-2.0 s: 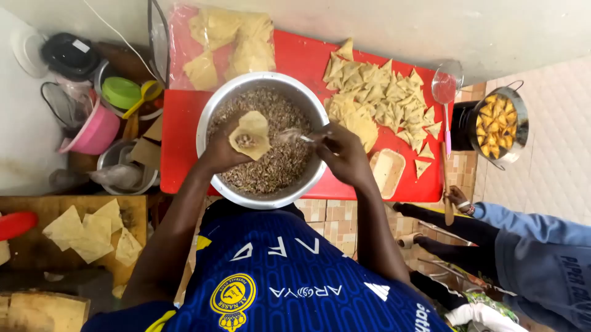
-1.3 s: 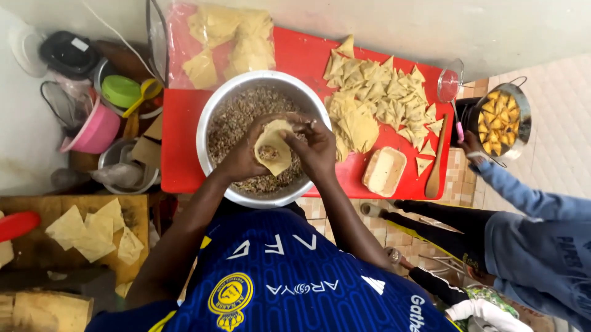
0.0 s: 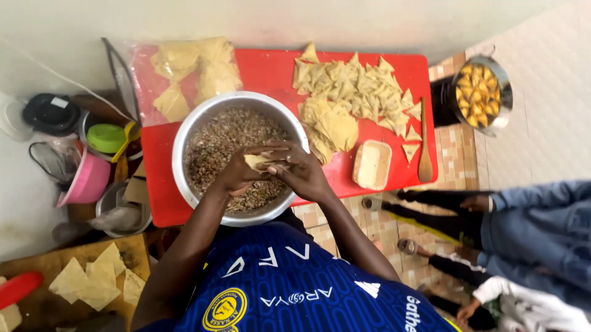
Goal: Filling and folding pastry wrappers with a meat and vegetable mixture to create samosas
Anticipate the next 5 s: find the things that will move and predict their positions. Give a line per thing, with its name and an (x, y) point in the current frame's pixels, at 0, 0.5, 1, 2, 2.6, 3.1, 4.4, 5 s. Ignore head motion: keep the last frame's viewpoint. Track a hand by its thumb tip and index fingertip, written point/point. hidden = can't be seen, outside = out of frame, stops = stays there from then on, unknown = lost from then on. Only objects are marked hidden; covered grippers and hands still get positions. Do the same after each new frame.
samosa pastry wrapper: (259, 162) (308, 151) (326, 128) (338, 148) (316, 148) (337, 147) hidden hidden
left hand: (273, 171)/(279, 152) (308, 153)/(308, 142) (327, 137)/(324, 124) (335, 161)/(337, 141) (316, 151)/(316, 134) (340, 160)/(341, 136) (322, 135)/(324, 122) (310, 150)/(308, 131)
right hand: (267, 170)/(266, 158) (323, 154)/(330, 148) (354, 183)/(361, 173) (344, 162)/(361, 147) (314, 159)/(325, 144) (334, 159)/(353, 142) (358, 115)/(360, 106) (335, 134)/(341, 124)

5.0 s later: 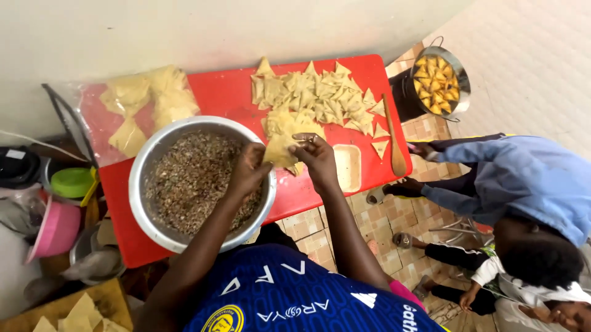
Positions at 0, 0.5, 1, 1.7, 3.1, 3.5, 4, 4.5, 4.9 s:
samosa pastry wrapper: (281, 151) (250, 158) (252, 162) (251, 164) (249, 178) (239, 185) (230, 192) (187, 198) (169, 207)
left hand: (271, 167)/(266, 148) (246, 166)/(236, 157) (240, 163)/(239, 156) (244, 160)/(233, 152) (253, 182)/(249, 153) (257, 200)/(251, 156) (248, 206)/(243, 170) (203, 221)/(189, 175) (193, 223)/(172, 186)
right hand: (291, 148)/(296, 137) (258, 156)/(261, 143) (264, 150)/(263, 139) (260, 154)/(256, 147) (254, 159)/(244, 157) (242, 161)/(233, 160) (217, 173)/(211, 156) (243, 172)/(235, 172) (227, 195)/(232, 191)

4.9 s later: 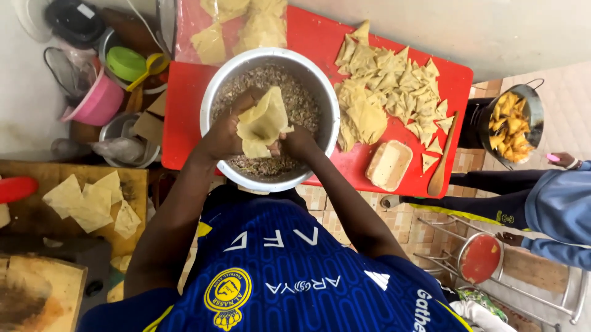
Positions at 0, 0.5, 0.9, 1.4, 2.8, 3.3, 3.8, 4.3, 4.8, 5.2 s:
metal spoon: hidden (280, 145) (300, 117) hidden hidden hidden (282, 116) stops
samosa pastry wrapper: (263, 124) (241, 109) (268, 110) (282, 127) (299, 109) (306, 117) (326, 119) (327, 114) (314, 113) (348, 139)
left hand: (279, 149)/(274, 104) (255, 132)/(250, 88) (281, 132)/(275, 97) (288, 153)/(295, 115) (313, 134)/(315, 114) (322, 137)/(324, 123) (344, 114)/(347, 110) (339, 116)/(338, 107) (328, 119)/(334, 104) (358, 143)/(368, 125)
right hand: (276, 137)/(280, 136) (297, 148)/(298, 146) (311, 124)/(311, 120) (295, 122)/(304, 96) (317, 140)/(317, 107) (324, 125)/(330, 110) (340, 131)/(347, 116) (367, 177)/(377, 170) (368, 165)/(382, 170) (405, 156)/(416, 138)

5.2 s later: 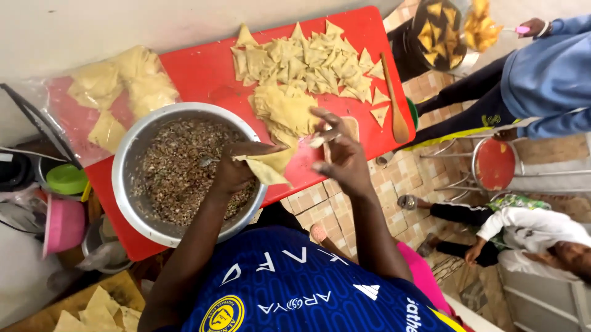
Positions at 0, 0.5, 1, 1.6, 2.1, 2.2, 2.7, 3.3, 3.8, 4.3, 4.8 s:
metal spoon: (210, 161) (210, 161) (210, 161) (210, 161) (210, 161) (210, 161) (210, 161) (210, 161) (213, 169) (217, 177) (221, 185)
samosa pastry wrapper: (269, 165) (248, 148) (295, 139) (225, 64) stops
samosa pastry wrapper: hidden hidden hidden hidden hidden (263, 115) (262, 135) (233, 168) (184, 173) (155, 194) (155, 185)
left hand: (272, 170)/(274, 147) (239, 135)/(238, 131) (295, 134)/(288, 121) (258, 72)/(248, 62) (271, 127)/(269, 117) (265, 128)/(263, 113) (251, 136)/(249, 129) (238, 175)/(231, 144) (215, 199)/(196, 166) (168, 220)/(139, 178) (169, 211)/(136, 173)
right hand: (307, 169)/(313, 144) (244, 168)/(266, 164) (303, 152)/(314, 137) (290, 131)/(285, 117) (294, 103)/(294, 96) (277, 121)/(280, 115) (270, 131)/(271, 117) (228, 148)/(226, 135) (207, 161)/(215, 147) (223, 171)/(226, 175) (236, 186)/(237, 186)

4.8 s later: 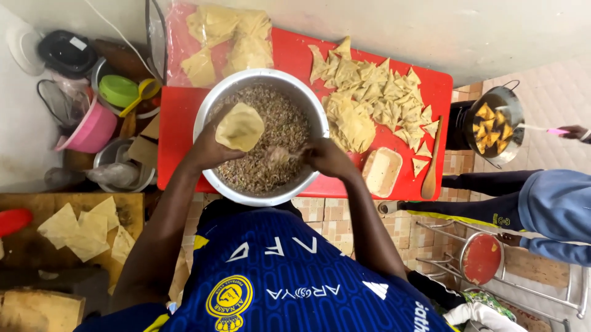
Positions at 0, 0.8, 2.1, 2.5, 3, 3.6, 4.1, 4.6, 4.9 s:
metal spoon: (289, 155) hidden hidden hidden (289, 138) stops
samosa pastry wrapper: (240, 127) (288, 149) (293, 136) (313, 140) (349, 141) (357, 125) (355, 145) (333, 127) (356, 140)
left hand: (240, 155)/(230, 109) (292, 173)/(299, 115) (298, 151)/(305, 143) (318, 110)/(335, 106) (346, 140)/(348, 130) (364, 129)/(366, 119) (350, 161)/(359, 132) (329, 114)/(327, 106) (360, 158)/(356, 151)
right hand: (305, 161)/(303, 161) (292, 138)/(304, 125) (306, 141)/(311, 129) (319, 143)/(325, 129) (376, 178)/(385, 169) (361, 179)/(369, 178) (405, 164)/(415, 149) (333, 144)/(356, 142) (355, 151)/(368, 142)

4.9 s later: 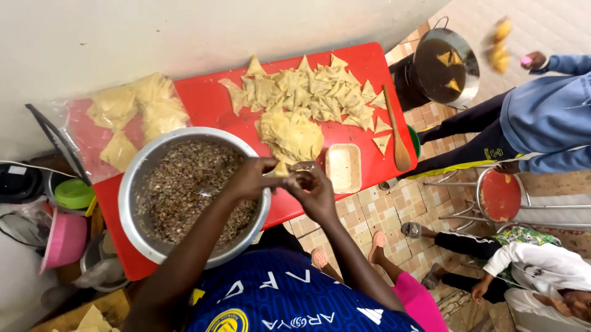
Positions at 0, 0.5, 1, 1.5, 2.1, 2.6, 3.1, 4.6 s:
samosa pastry wrapper: (280, 171) (245, 90) (241, 92) stops
samosa pastry wrapper: hidden hidden hidden (259, 162) (232, 180) (216, 178) (219, 179) (194, 223)
left hand: (289, 188)/(284, 181) (263, 96)/(243, 91) (253, 131)/(247, 124) (257, 164)/(256, 147) (230, 188)/(226, 178) (204, 183)/(202, 175) (208, 182)/(203, 173) (226, 211)/(211, 198)
right hand: (284, 181)/(293, 166) (320, 169)/(322, 161) (293, 148)/(293, 144) (288, 143)/(290, 132) (238, 176)/(243, 162) (224, 175)/(231, 160) (230, 175)/(232, 161) (183, 217)/(168, 225)

